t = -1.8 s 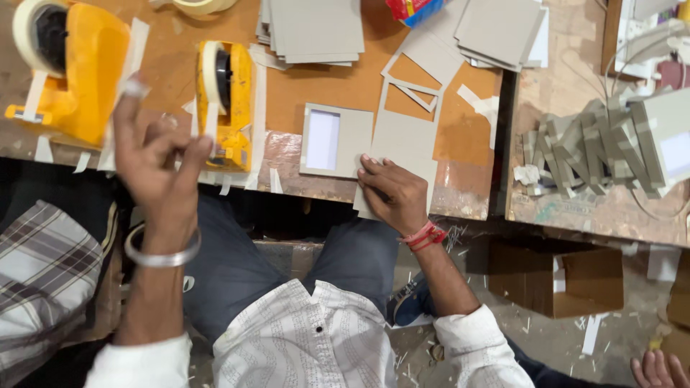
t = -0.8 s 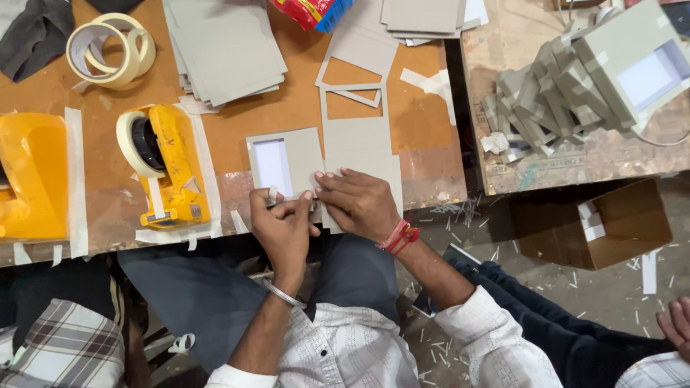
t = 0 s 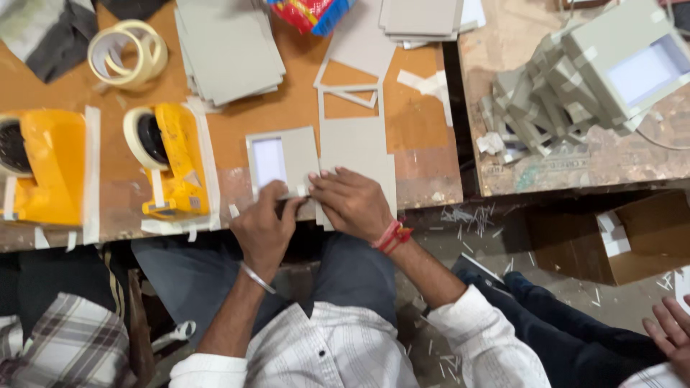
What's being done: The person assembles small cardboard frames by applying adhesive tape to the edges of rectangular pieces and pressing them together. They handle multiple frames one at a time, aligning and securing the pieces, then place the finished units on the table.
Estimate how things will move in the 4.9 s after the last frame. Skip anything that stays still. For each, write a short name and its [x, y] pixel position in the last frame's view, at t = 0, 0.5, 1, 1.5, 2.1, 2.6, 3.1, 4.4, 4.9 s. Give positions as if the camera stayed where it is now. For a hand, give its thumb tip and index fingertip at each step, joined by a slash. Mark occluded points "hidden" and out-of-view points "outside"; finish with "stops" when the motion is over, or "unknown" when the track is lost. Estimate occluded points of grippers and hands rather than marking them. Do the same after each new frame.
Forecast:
grey cardboard frame with white window: [282, 163] [271, 173] [273, 184] [279, 179] [269, 180] [291, 167] [285, 176] [305, 171] [305, 171]
small piece of masking tape: [302, 191] [288, 212] [274, 211] [277, 215] [295, 195] [293, 140] [261, 151] [280, 147] [282, 145]
small piece of masking tape: hidden hidden [244, 268] [218, 237] [197, 211] [215, 246] [233, 179] hidden hidden
left hand: [301, 195]/[281, 184] [290, 222]/[261, 211] [277, 232]/[229, 236] [262, 227]/[224, 195] [240, 214]/[203, 206] [261, 260]/[218, 239] [259, 211]/[224, 173] [271, 210]/[240, 184] [270, 211]/[237, 188]
right hand: [321, 197]/[311, 187] [311, 203]/[289, 189] [301, 205]/[290, 195] [308, 210]/[297, 203] [302, 208]/[326, 168] [295, 127]/[300, 85] [310, 211]/[288, 188] [310, 209]/[293, 205] [310, 208]/[298, 205]

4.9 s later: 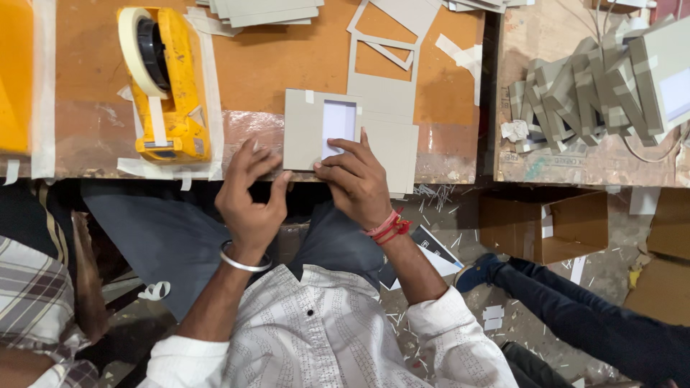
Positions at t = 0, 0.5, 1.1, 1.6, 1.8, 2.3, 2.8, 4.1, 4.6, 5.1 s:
grey cardboard frame with white window: [322, 130] [318, 135] [315, 139] [311, 140] [311, 141] [318, 137] [296, 137] [315, 122] [328, 130] [328, 130]
small piece of masking tape: [309, 97] [305, 101] [300, 105] [297, 108] [297, 109] [317, 105] [295, 106] [318, 84] [325, 91] [325, 91]
small piece of masking tape: hidden [302, 178] [295, 177] [289, 177] [299, 173] [264, 158] hidden [285, 152] [295, 159] [295, 159]
left hand: [286, 172]/[254, 140] [299, 174]/[306, 178] [297, 175]/[302, 191] [297, 178]/[278, 176] [294, 182]/[287, 175] [270, 169]/[282, 173] [231, 173]/[249, 175] [292, 240]/[290, 218] [274, 295]/[282, 273] [276, 295]/[288, 277]
right hand: [327, 175]/[318, 170] [329, 177]/[318, 173] [328, 182]/[318, 179] [324, 184]/[316, 179] [321, 182]/[315, 175] [335, 192]/[331, 184] [326, 194]/[322, 188] [323, 178]/[313, 156] [334, 184]/[334, 175] [343, 187]/[339, 178]

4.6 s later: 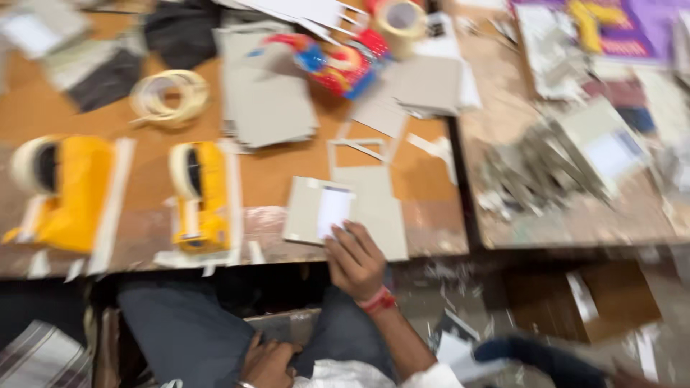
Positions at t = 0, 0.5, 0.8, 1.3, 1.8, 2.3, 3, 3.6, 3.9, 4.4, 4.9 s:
left hand: [289, 374]/[296, 349] [291, 373]/[302, 352] [288, 370]/[302, 349] [293, 367]/[305, 345] [290, 368]/[306, 347] [296, 361]/[307, 345] [327, 301]/[330, 283] [297, 292]/[294, 287] [303, 291]/[294, 284] unknown
right hand: [329, 245]/[328, 237] [337, 247]/[332, 239] [323, 241]/[318, 234] [326, 239]/[320, 233] [328, 240]/[324, 233] [332, 234]/[327, 229] [335, 236]/[334, 229] [370, 256]/[387, 232] [453, 346]/[502, 357] outside outside

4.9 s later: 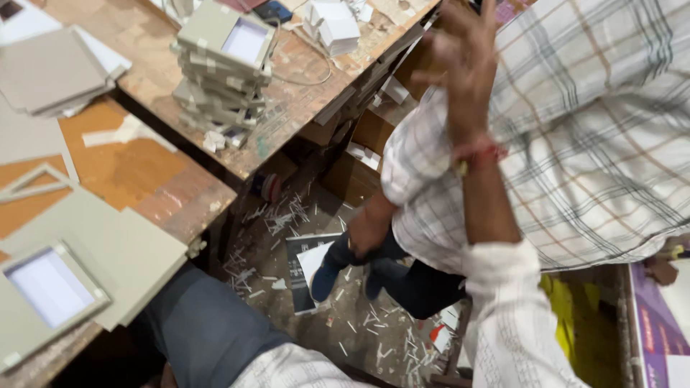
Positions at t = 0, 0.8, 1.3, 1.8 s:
grey cardboard frame with white window: [38, 302] [38, 302] [38, 302] [37, 277]
small piece of masking tape: [11, 359] [11, 359] [11, 359] [28, 333]
right hand: [443, 51]/[473, 3] [235, 256]/[199, 221] [108, 324]/[69, 293] [103, 293]/[93, 283]

